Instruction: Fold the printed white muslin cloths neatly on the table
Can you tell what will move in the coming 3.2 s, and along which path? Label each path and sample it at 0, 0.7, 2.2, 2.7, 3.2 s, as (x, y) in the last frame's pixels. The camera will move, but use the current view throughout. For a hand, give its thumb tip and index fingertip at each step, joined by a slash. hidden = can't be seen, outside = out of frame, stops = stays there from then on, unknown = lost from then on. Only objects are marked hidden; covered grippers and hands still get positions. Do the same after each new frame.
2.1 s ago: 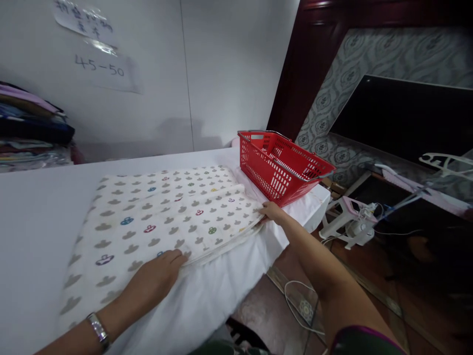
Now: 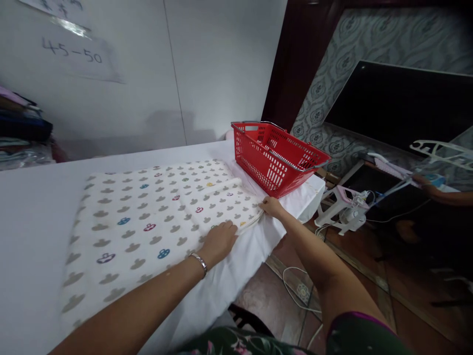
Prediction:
white muslin cloth with mushroom print: (166, 211) (165, 211) (167, 210) (181, 214) (178, 223)
left hand: (234, 236)/(235, 235) (234, 235)/(237, 238) (243, 232)/(245, 229) (176, 281)/(188, 271) outside/(59, 347)

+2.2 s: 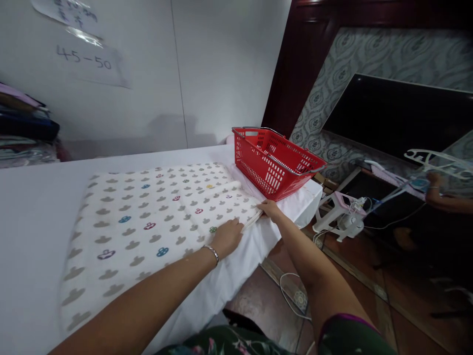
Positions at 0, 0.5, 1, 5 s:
white muslin cloth with mushroom print: (166, 211) (180, 215) (177, 223) (73, 262)
left hand: (240, 234)/(242, 231) (173, 280)/(185, 271) outside/(54, 343) unknown
right hand: (256, 206)/(259, 206) (257, 210)/(260, 210) (258, 212)/(261, 210) (198, 233)/(195, 231)

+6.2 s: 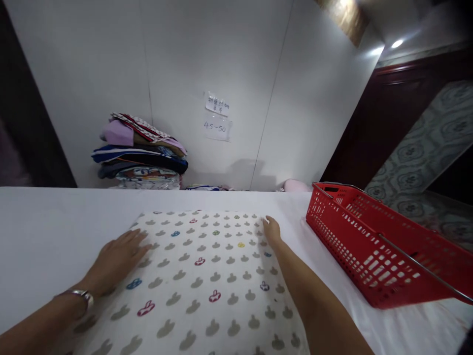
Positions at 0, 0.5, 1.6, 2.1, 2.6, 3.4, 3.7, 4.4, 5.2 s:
white muslin cloth with mushroom print: (194, 274) (193, 268) (194, 267) (194, 264) (194, 264) (190, 262) (188, 275) (193, 284) (193, 283)
left hand: (146, 246)/(145, 235) (162, 213)/(163, 207) unknown
right hand: (264, 219)/(265, 216) (256, 222)/(252, 220) (258, 219)/(261, 217) (260, 213)/(263, 209) (259, 213)/(262, 210) (276, 239)/(271, 240) (301, 294)/(295, 279) (305, 340)/(302, 297) (293, 284)/(290, 288)

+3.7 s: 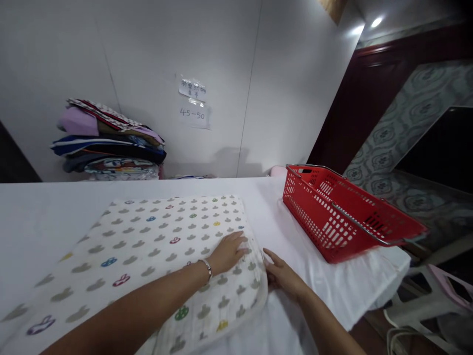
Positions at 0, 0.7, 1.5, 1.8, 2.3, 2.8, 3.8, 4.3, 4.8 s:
white muslin cloth with mushroom print: (159, 254) (161, 260) (163, 260) (161, 258) (167, 262) stops
left hand: (245, 250)/(246, 241) (253, 248)/(251, 252) (256, 247)/(254, 253) (251, 236)/(254, 236) (245, 239)/(249, 240) (250, 238)/(251, 239) (255, 239)/(254, 238) (255, 239)/(253, 235) (251, 242)/(254, 237)
right hand: (263, 259)/(263, 250) (263, 293)/(263, 262) (257, 253)/(257, 256) (260, 262)/(255, 258) (257, 266)/(251, 256) (260, 265)/(258, 270) (261, 261)/(264, 267) (262, 265)/(262, 264) (262, 265)/(260, 256)

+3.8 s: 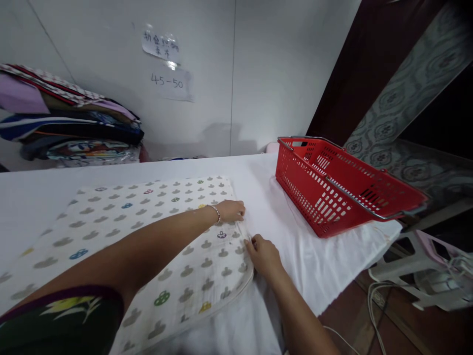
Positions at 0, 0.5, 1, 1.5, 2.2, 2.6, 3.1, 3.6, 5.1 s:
left hand: (242, 220)/(242, 218) (242, 219)/(241, 216) (238, 223)/(242, 218) (234, 219)/(239, 218) (235, 223)/(237, 219) (217, 232)/(215, 232) (208, 218)/(209, 209) (235, 214)/(237, 216) (235, 214)/(234, 216)
right hand: (247, 241)/(251, 246) (249, 245)/(249, 244) (249, 245)/(248, 237) (246, 242)/(247, 234) (249, 234)/(246, 235) (249, 240)/(244, 237) (217, 280)/(219, 254) (244, 244)/(239, 234) (241, 228)/(238, 236)

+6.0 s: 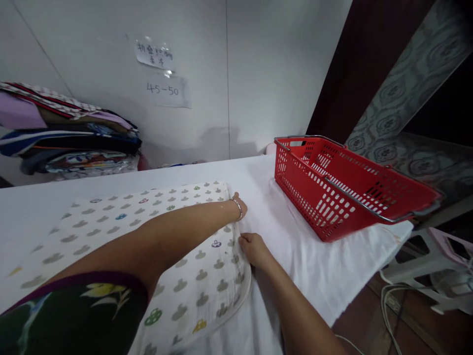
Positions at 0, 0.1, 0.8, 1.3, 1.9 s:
left hand: (244, 221)/(247, 216) (242, 222)/(244, 217) (228, 216)/(233, 215) (229, 213)/(232, 214) (231, 216)/(239, 210)
right hand: (241, 239)/(239, 249) (241, 238)/(239, 249) (240, 239)/(237, 249) (243, 237)/(238, 236) (239, 237)/(241, 239)

